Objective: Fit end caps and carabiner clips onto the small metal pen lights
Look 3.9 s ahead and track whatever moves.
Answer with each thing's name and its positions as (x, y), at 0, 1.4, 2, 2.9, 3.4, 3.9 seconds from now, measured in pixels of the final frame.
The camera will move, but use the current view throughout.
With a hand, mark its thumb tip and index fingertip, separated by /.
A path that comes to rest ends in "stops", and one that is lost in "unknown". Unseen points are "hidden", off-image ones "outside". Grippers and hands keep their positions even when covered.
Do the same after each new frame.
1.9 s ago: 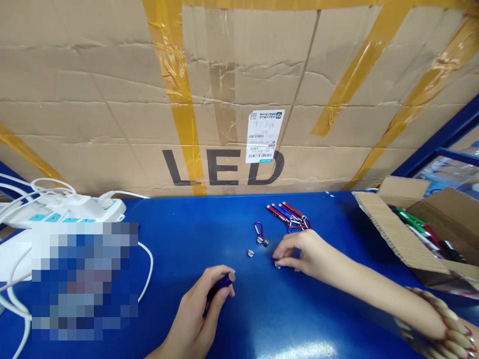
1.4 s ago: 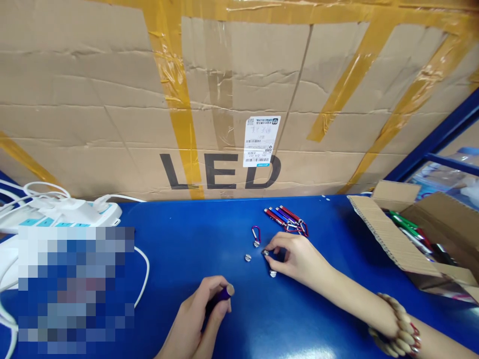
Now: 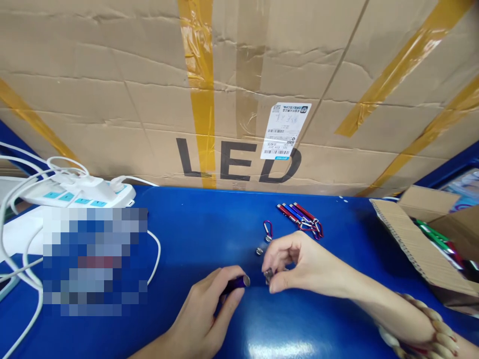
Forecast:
purple pen light: (237, 283) (241, 288) (243, 294) hidden hidden (262, 264)
silver end cap: (269, 274) hidden (249, 293) (279, 261) stops
left hand: (238, 290)/(248, 283) (234, 289)/(255, 282) (234, 292)/(241, 311) unknown
right hand: (264, 294)/(265, 278) (247, 295)/(259, 298) (242, 305)/(252, 298) (296, 240)/(295, 246) (469, 246)/(468, 246) (421, 235)/(413, 237)

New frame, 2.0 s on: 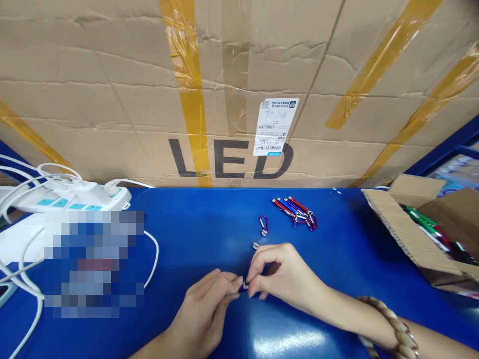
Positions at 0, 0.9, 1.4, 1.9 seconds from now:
purple pen light: (239, 286) hidden hidden (258, 258)
silver end cap: (245, 285) (276, 253) stops
right hand: (239, 296)/(249, 290) (290, 232)/(289, 238) (454, 228)/(454, 229) (409, 220)/(402, 223)

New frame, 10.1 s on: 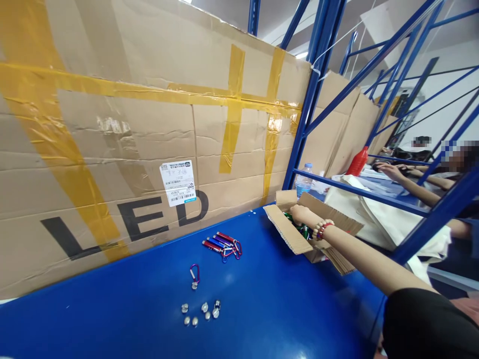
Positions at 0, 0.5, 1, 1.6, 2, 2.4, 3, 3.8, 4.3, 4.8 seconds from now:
button battery: (186, 320) (186, 320) (186, 320) (186, 320) (184, 323) (169, 345) outside hidden hidden hidden
button battery: (195, 321) (195, 321) (195, 321) (195, 321) (195, 321) (195, 321) (195, 321) (195, 321) (208, 320) outside

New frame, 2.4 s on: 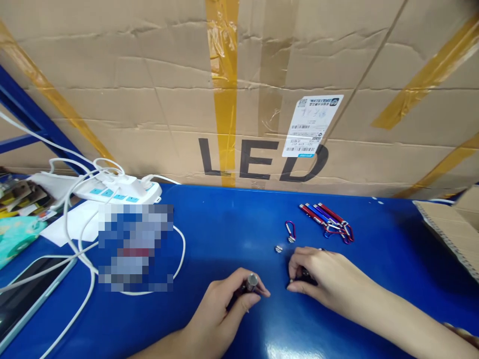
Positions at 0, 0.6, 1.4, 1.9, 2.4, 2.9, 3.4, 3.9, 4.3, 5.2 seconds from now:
black pen light: (244, 287) (251, 296) (249, 298) (249, 297) (252, 301) (254, 303) (254, 307) (251, 302) stops
button battery: (277, 270) (271, 293) hidden hidden hidden hidden hidden hidden hidden hidden
button battery: (300, 269) (300, 269) (300, 269) (304, 273) (288, 292) (279, 277) hidden hidden hidden hidden
button battery: (313, 273) (313, 273) (313, 273) (313, 273) (313, 273) (313, 273) (313, 273) (317, 273) (307, 267) (273, 290)
left hand: (256, 290)/(270, 295) (262, 300)/(273, 304) (260, 303)/(267, 308) (260, 302)/(266, 304) (260, 306)/(266, 306) (264, 307)/(270, 306) (263, 311)/(272, 314) (259, 306)/(268, 307) (260, 308)/(268, 308) (264, 308)/(271, 317)
right hand: (291, 284)/(294, 281) (278, 290)/(266, 294) (292, 286)/(278, 258) (310, 274)/(304, 277) (291, 296)/(290, 293) (284, 278)/(273, 282) (286, 314)/(274, 314) (326, 273)/(319, 269) (315, 264)/(312, 272) (279, 291)/(269, 291)

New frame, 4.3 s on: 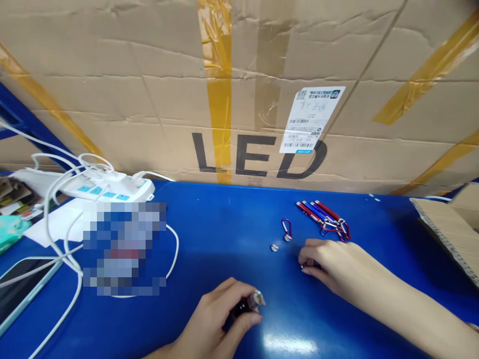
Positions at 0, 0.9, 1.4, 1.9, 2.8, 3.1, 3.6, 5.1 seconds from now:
black pen light: (248, 304) (248, 305) (245, 307) (241, 303) (240, 294) (248, 299) (256, 320) (243, 301)
silver end cap: hidden hidden (305, 254) (305, 254) (282, 252) (268, 297) (271, 319) (298, 261)
button battery: (302, 266) (268, 294) hidden hidden hidden hidden hidden hidden
left hand: (254, 310)/(262, 310) (257, 311)/(264, 320) (257, 314)/(267, 312) (251, 303)/(261, 310) (246, 296)/(259, 293) (250, 305)/(264, 296) (256, 323)/(274, 313) (252, 306)/(260, 297)
right hand: (310, 263)/(308, 271) (273, 294)/(262, 295) (280, 320)/(262, 307) (327, 269)/(308, 250) (283, 259)/(280, 260) (265, 299)/(266, 298) (261, 328)/(268, 317) (324, 270)/(315, 271)

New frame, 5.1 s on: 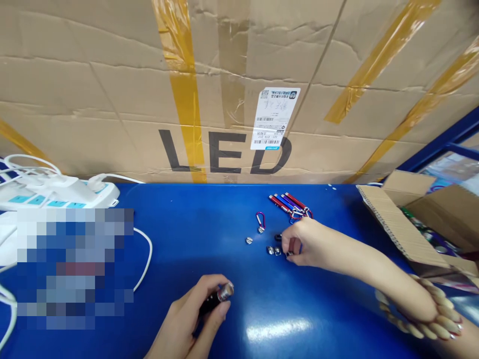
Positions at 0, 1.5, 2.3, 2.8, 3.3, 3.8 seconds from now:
black pen light: (216, 297) (230, 315) (227, 317) (231, 311) (215, 293) (213, 294)
dark end cap: (287, 253) (238, 311) (238, 317) (233, 311) (241, 281) (247, 277)
left hand: (225, 300)/(233, 290) (223, 320)/(243, 300) (226, 314)/(240, 316) (217, 314)/(235, 308) (218, 293)/(228, 283) (217, 293)/(223, 289)
right hand: (293, 255)/(285, 257) (232, 332)/(245, 317) (238, 314)/(244, 320) (233, 317)/(248, 319) (238, 283)/(238, 275) (249, 275)/(239, 277)

